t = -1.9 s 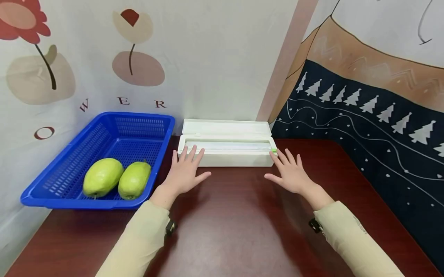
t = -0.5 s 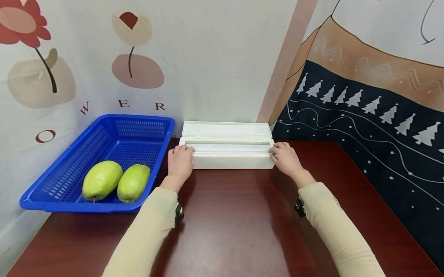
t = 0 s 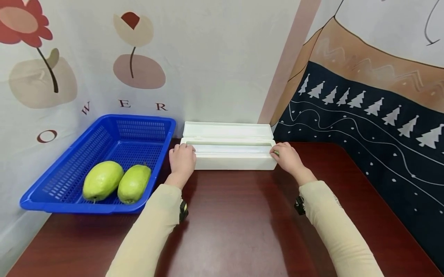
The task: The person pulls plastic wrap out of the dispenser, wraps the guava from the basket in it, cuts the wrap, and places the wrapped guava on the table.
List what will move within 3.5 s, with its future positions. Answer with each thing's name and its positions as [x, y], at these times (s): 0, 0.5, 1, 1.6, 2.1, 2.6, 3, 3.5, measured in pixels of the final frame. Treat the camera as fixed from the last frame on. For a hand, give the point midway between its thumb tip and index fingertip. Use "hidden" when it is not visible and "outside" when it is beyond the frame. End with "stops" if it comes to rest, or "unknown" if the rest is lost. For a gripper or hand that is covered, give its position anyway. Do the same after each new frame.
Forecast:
clear plastic wrap sheet: [232, 150] [231, 149] [229, 147] [229, 146] [228, 144] [229, 140] [228, 135] [229, 129]
left hand: [187, 152] [186, 148] [182, 144] [182, 141] [179, 133] [176, 123] [172, 114] [169, 103]
right hand: [266, 154] [266, 149] [264, 141] [263, 140] [267, 132] [273, 123] [278, 116] [284, 106]

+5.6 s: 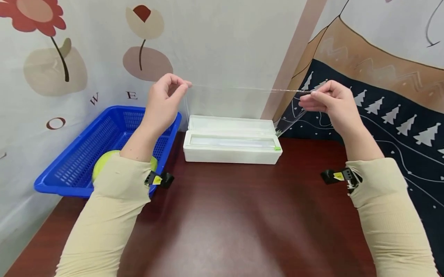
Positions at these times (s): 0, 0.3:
clear plastic wrap sheet: [240, 115] [241, 125]
left hand: [180, 86] [177, 106]
right hand: [306, 92] [311, 112]

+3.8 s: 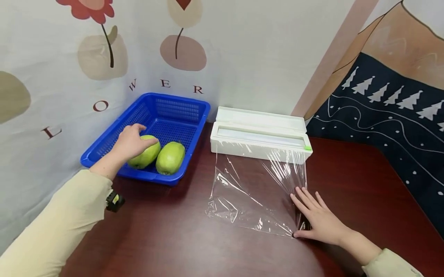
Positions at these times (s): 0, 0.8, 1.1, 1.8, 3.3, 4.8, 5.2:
green guava: [144, 153] [143, 149] [144, 141] [154, 118] [251, 138] [257, 183] [256, 185]
left hand: [145, 134] [135, 144] [135, 135] [144, 110] [244, 133] [250, 179] [247, 181]
right hand: [286, 215] [285, 216] [285, 216] [285, 215] [285, 214] [288, 216] [288, 228]

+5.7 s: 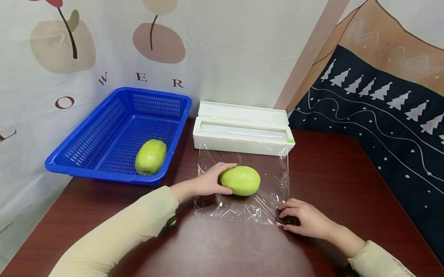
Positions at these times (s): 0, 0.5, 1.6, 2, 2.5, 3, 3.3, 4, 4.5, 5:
clear plastic wrap sheet: [243, 185] [243, 186] [245, 175] [246, 171] [247, 167] [245, 164] [244, 162] [243, 161] stops
green guava: [240, 181] [240, 179] [240, 179] [240, 172] [241, 168] [240, 164] [240, 162] stops
left hand: [228, 178] [198, 208] [196, 195] [198, 171] [202, 158] [200, 151] [197, 146] [228, 162] [229, 161] [230, 159]
right hand: [276, 223] [282, 223] [287, 201] [285, 186] [282, 170] unknown

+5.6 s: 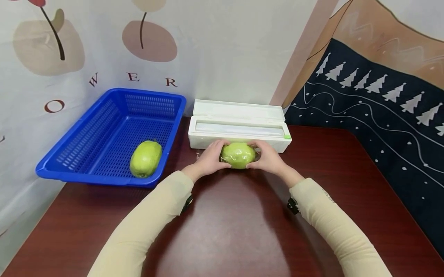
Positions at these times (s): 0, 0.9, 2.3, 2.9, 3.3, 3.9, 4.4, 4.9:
clear plastic wrap sheet: [239, 155] [242, 151] [243, 148] stops

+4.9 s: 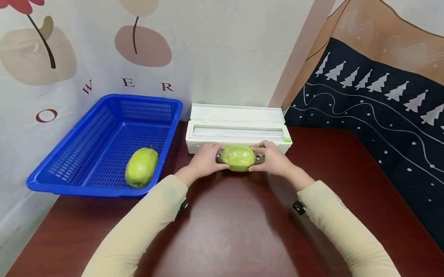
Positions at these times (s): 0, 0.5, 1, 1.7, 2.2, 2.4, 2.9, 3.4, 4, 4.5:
small green cutter slider: [287, 139] [287, 139] [287, 139] [288, 139] [289, 140] [289, 140] [282, 140] [265, 140] [257, 140] [255, 141]
left hand: [221, 158] [223, 148] [252, 134] [280, 137] [282, 139] [281, 139] [274, 139] [259, 139] [252, 140] [248, 140]
right hand: [245, 156] [281, 138] [278, 138] stops

